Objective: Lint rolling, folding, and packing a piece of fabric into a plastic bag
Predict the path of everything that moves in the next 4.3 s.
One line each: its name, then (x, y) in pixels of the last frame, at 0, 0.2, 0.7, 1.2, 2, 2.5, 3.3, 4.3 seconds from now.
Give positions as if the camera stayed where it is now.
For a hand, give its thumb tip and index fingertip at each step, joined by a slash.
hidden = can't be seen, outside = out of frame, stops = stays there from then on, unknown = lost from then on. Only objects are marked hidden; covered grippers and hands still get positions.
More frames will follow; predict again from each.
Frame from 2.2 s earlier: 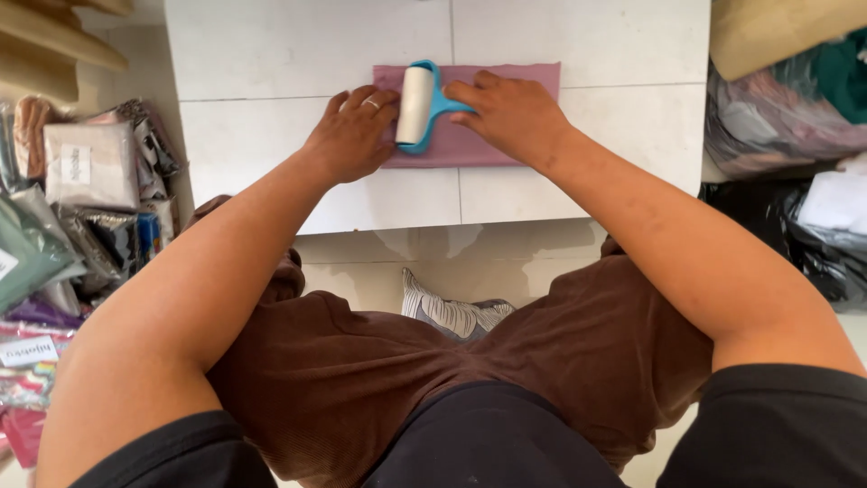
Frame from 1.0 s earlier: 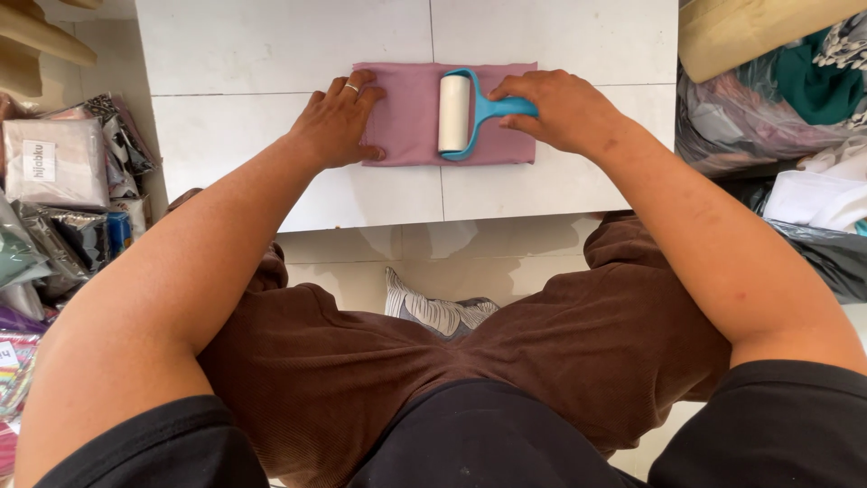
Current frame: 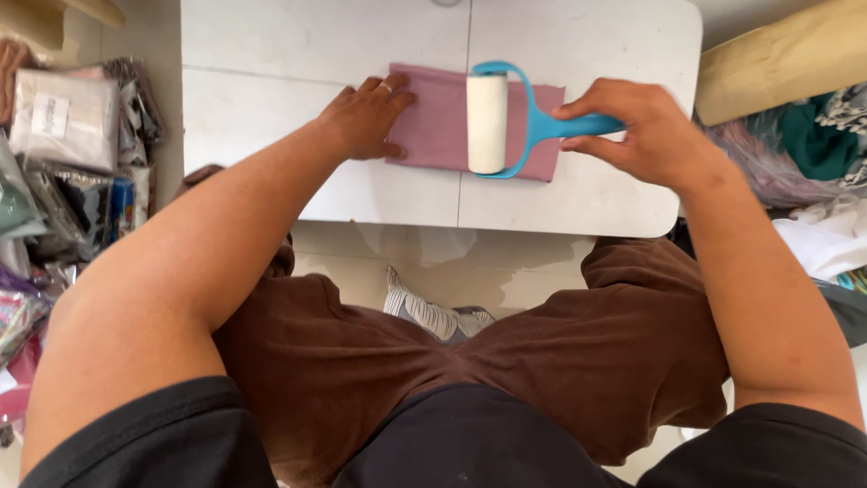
blue lint roller: (520, 123) (525, 123) (451, 117) (457, 118) (562, 119) (433, 87) (413, 128) (490, 107)
pink folded fabric: (461, 121) (465, 120) (476, 123) (476, 128) (473, 120) (463, 122) stops
left hand: (402, 155)/(413, 96) (399, 153)/(412, 97) (376, 113)/(389, 81) (391, 144)/(412, 102) (394, 140)/(405, 91) (367, 104)/(378, 62) (371, 101)/(391, 70) (391, 145)/(408, 86)
right hand: (567, 149)/(556, 116) (570, 146)/(561, 110) (475, 126)/(475, 104) (482, 128)/(476, 109) (586, 126)/(582, 107) (458, 91)/(450, 66) (435, 141)/(428, 112) (517, 120)/(505, 91)

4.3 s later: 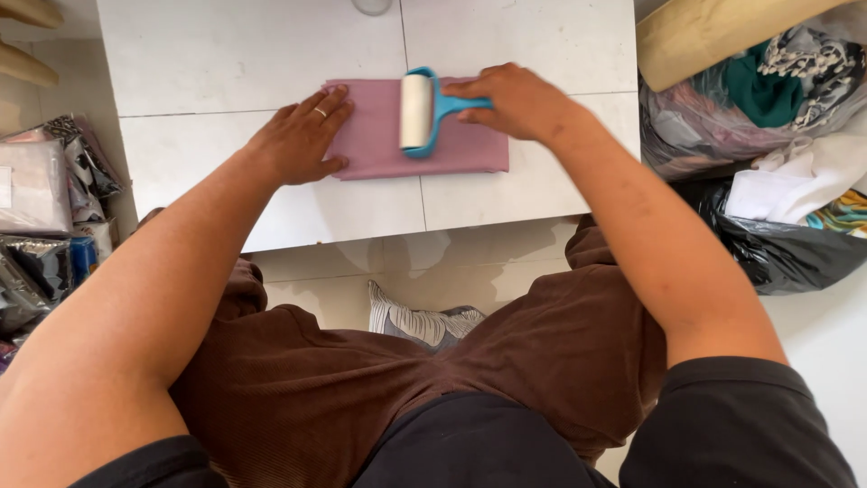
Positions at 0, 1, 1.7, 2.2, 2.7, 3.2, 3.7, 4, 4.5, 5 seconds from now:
blue lint roller: (431, 110) (438, 143) hidden hidden hidden hidden hidden hidden (500, 128) (475, 140)
pink folded fabric: (410, 131) (407, 132) (415, 132) (416, 136) (418, 149) (420, 148) (415, 150) stops
left hand: (343, 163)/(350, 102) (331, 149)/(344, 94) (343, 153)/(352, 105) (362, 127)/(371, 74) (355, 137)/(354, 130) (354, 210)/(358, 165) (372, 171)/(382, 124) (374, 178)/(385, 122) (372, 187)/(378, 124) (364, 179)/(360, 107)
right hand: (459, 118)/(443, 92) (459, 146)/(445, 120) unknown

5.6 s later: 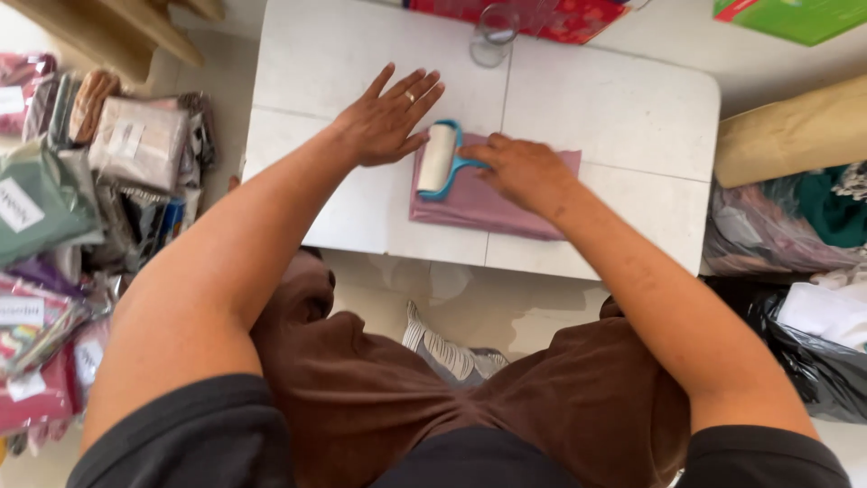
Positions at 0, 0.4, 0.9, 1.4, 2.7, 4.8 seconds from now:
blue lint roller: (448, 160) (467, 164) (584, 203) (501, 206) (534, 152) hidden
left hand: (425, 135)/(440, 85) (441, 184)/(455, 122) (426, 214)/(453, 139) (429, 162)/(448, 115) (418, 201)/(440, 133) (447, 205)/(462, 152)
right hand: (474, 171)/(459, 152) (493, 185)/(478, 164) (616, 210)/(596, 191) (518, 218)/(508, 195) (558, 163)/(542, 142) outside

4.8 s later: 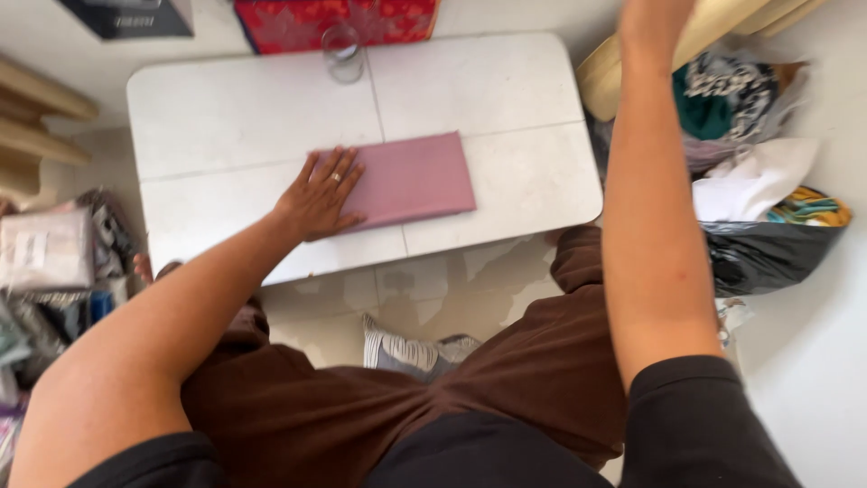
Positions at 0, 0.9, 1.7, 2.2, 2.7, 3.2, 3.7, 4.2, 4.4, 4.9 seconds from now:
pink folded fabric: (396, 182) (411, 180) (373, 189) (375, 189) (380, 194) stops
clear plastic bag: hidden hidden hidden hidden hidden hidden outside (309, 133) (360, 154) (367, 143)
left hand: (362, 220)/(360, 168) (425, 150)/(392, 123) (354, 195)/(324, 169) (389, 194)/(357, 160) (320, 148)/(313, 147) outside outside (297, 122)/(319, 125) (308, 119)/(372, 153) (339, 146)/(346, 138)
right hand: outside (469, 143)/(472, 147) (361, 189)/(353, 154) (362, 201)/(352, 161) (460, 163)/(446, 139) (424, 195)/(410, 154) (427, 161)/(416, 132) (409, 173)/(368, 77) (390, 152)/(395, 155) (416, 158)/(407, 140)

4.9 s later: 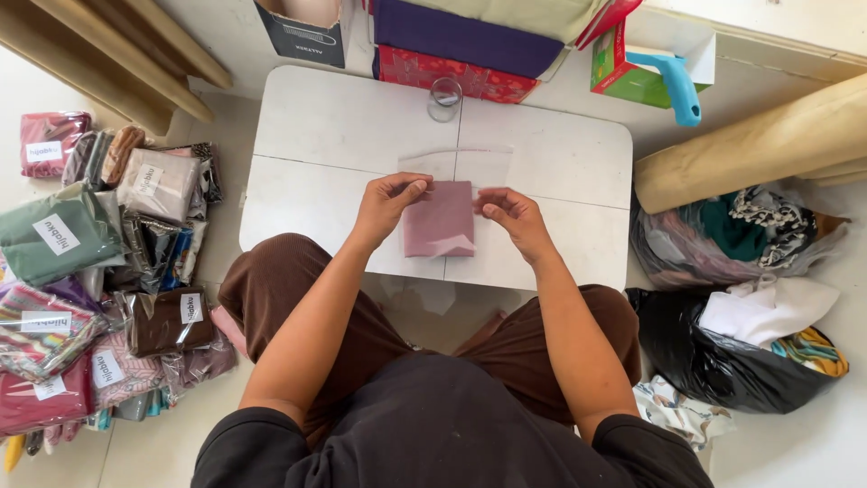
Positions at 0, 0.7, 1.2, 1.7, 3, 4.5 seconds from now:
pink folded fabric: (439, 218) (439, 218) (436, 223) (482, 219) (509, 223) (470, 209)
clear plastic bag: (454, 194) (412, 134) (355, 194) (374, 192) (385, 186) (385, 186)
left hand: (426, 182)/(433, 177) (386, 169)/(375, 170) (393, 210)/(392, 202) (419, 244)/(410, 214) (485, 231)/(472, 192) (461, 213)/(446, 196)
right hand: (483, 207)/(480, 191) (506, 191)/(528, 170) (451, 236)/(472, 224) (497, 222)/(511, 209) (525, 226)/(530, 206) (479, 208)/(486, 183)

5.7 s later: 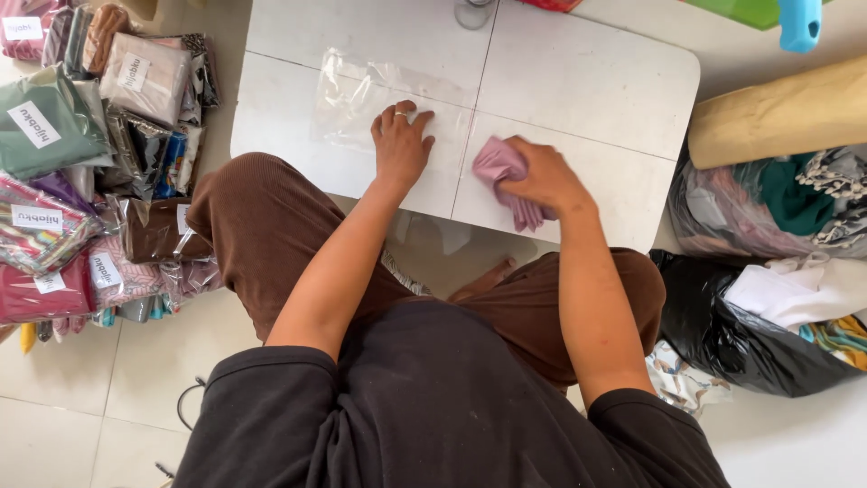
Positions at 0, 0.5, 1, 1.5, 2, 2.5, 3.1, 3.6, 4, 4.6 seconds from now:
pink folded fabric: (512, 180) (486, 203) (502, 165) (489, 168) (489, 158) (474, 152) (467, 180) (467, 180) (466, 132) (466, 151)
clear plastic bag: (386, 104) (400, 111) (408, 105) (425, 104) (437, 94) (434, 105) (418, 144) (424, 130) (421, 92) hidden
left hand: (426, 139)/(429, 117) (438, 141)/(437, 139) (443, 130)/(445, 132) (458, 139)/(461, 140) (475, 146)/(408, 93) (469, 147)/(455, 116) (431, 153)/(445, 137) (401, 140)/(463, 140) (408, 96)/(461, 96) (428, 101)/(470, 122)
right hand: (499, 191)/(499, 157) (481, 212)/(476, 180) (494, 172)/(501, 139) (485, 180)/(484, 145) (485, 169)/(491, 136) (475, 166)/(481, 136) (459, 193)/(460, 155) (466, 179)/(475, 151) (469, 182)/(465, 126) (465, 164)/(464, 159)

